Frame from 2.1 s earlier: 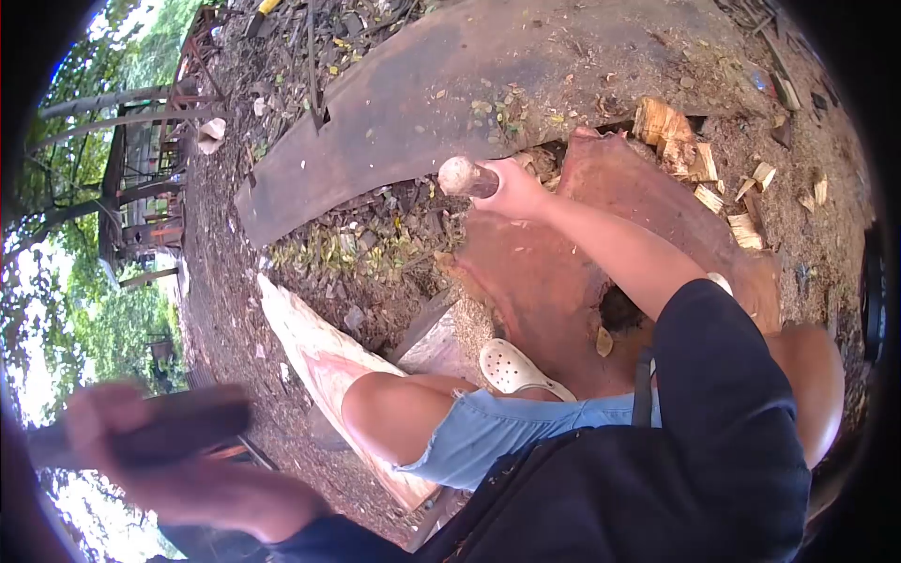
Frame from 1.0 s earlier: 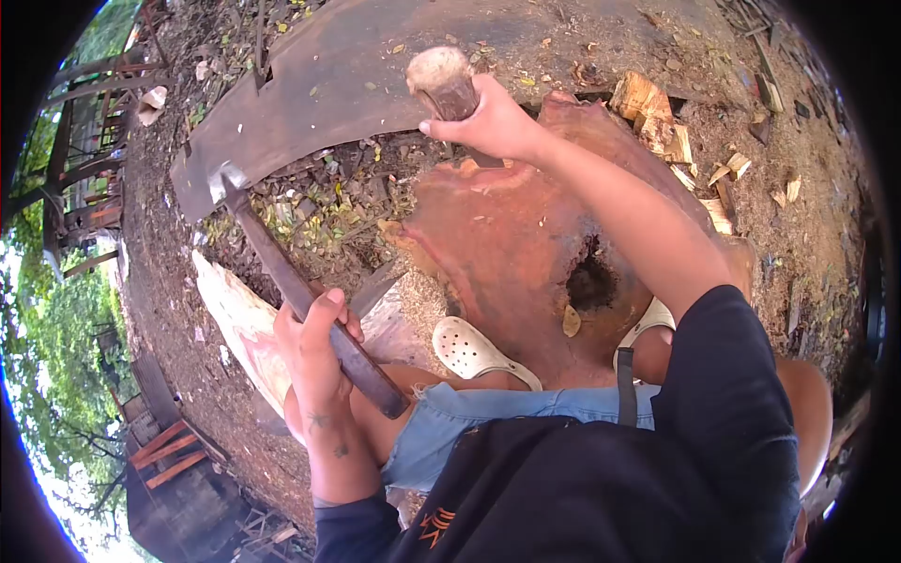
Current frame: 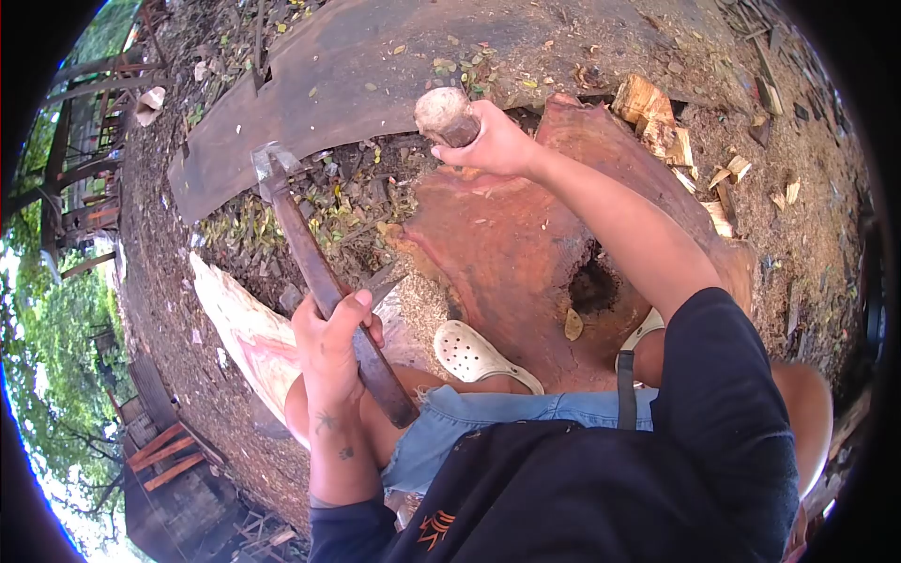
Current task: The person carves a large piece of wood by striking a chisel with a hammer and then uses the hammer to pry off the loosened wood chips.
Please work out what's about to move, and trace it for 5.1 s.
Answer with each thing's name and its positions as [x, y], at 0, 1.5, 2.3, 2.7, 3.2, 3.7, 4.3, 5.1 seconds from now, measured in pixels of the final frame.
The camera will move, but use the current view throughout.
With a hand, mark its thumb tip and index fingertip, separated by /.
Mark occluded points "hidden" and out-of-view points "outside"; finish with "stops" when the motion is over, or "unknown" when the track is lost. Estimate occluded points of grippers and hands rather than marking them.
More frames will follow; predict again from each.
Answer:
claw hammer with dark wooden handle: [318, 276] [358, 221] hidden [80, 369] [348, 234] [317, 240] [221, 368] [206, 442]
wood-handled chisel: [455, 127] [451, 136] [450, 135] [459, 127] [457, 137] [455, 139] [453, 141] [546, 79]
left hand: [362, 290]/[356, 298] [382, 287]/[337, 287] unknown
right hand: [436, 151]/[434, 137] [441, 166]/[438, 147] [444, 159]/[441, 140] [449, 148]/[444, 132] [444, 160]/[439, 146] [442, 162]/[442, 143] [446, 163]/[438, 141] [507, 73]/[516, 73]

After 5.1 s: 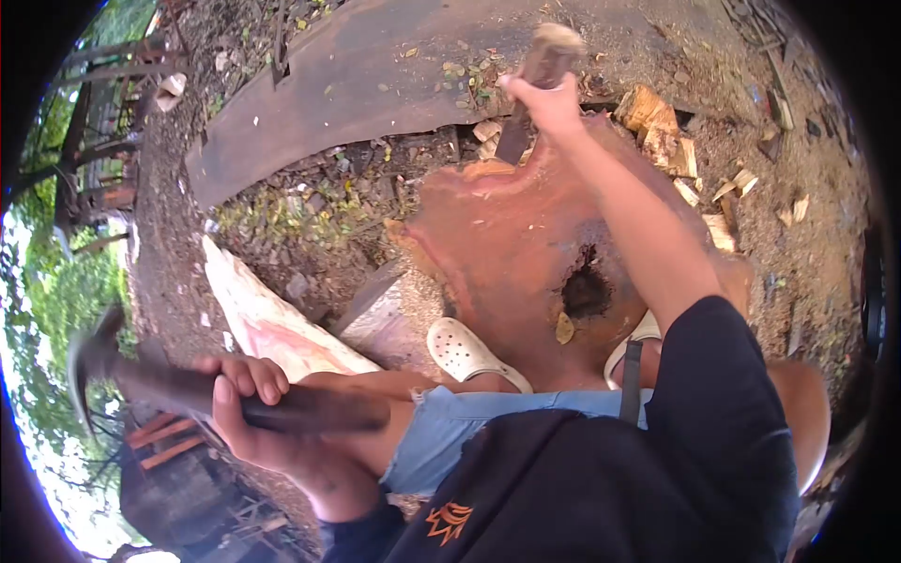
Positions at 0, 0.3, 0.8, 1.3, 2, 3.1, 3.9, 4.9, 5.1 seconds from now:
claw hammer with dark wooden handle: [197, 393] [244, 329] [242, 325] [247, 318] [261, 302] hidden [415, 249] [73, 450] [425, 230]
wood-handled chisel: [536, 87] [496, 82] [478, 119] [479, 121] [463, 133] [456, 139] [466, 141] [471, 139] [472, 132]
left hand: [204, 387]/[200, 357] [245, 319]/[253, 300] [243, 319]/[256, 300] [248, 316]/[261, 296] [278, 301]/[283, 287] [41, 330]/[31, 317] [441, 270]/[424, 254] [86, 338]/[108, 309] [452, 274]/[433, 268]
right hand: [498, 81]/[507, 81] [455, 86]/[470, 86] [444, 133]/[455, 127] [446, 141]/[447, 120] [438, 154]/[437, 134] [444, 159]/[438, 144] [456, 155]/[449, 135] [465, 154]/[462, 136] [464, 160]/[458, 139]

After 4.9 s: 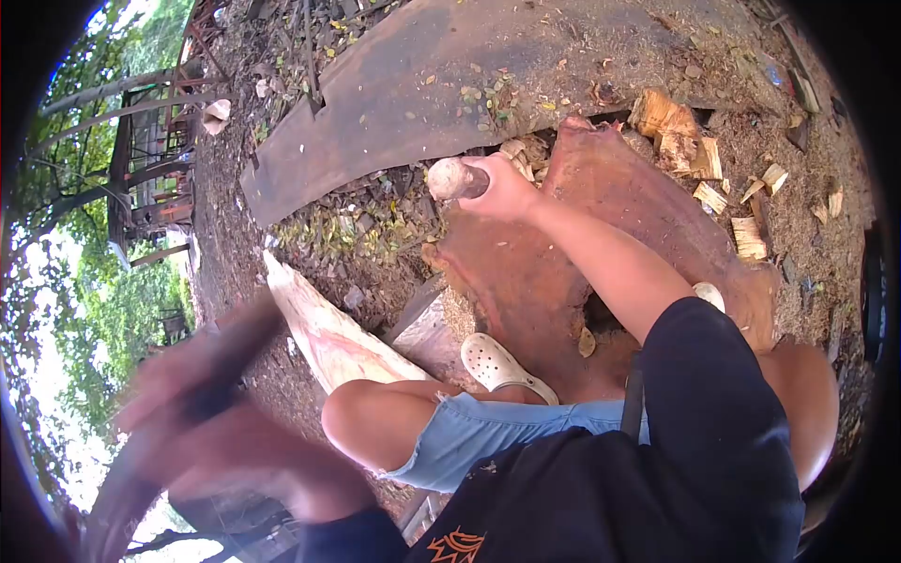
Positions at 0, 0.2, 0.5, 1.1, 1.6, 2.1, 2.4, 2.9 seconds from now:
claw hammer with dark wooden handle: [176, 422] [414, 277] [84, 429] [69, 395] [134, 392] [297, 321] [117, 363] [82, 414]
wood-handled chisel: [466, 182] [467, 175] [466, 175] [470, 170] [470, 165] stops
left hand: [188, 371]/[198, 355] [434, 312]/[424, 305] [72, 425]/[78, 396] [45, 408]/[57, 381] [154, 379]/[164, 363] [317, 334]/[313, 330] [127, 353]/[125, 341] [39, 395]/[39, 366]

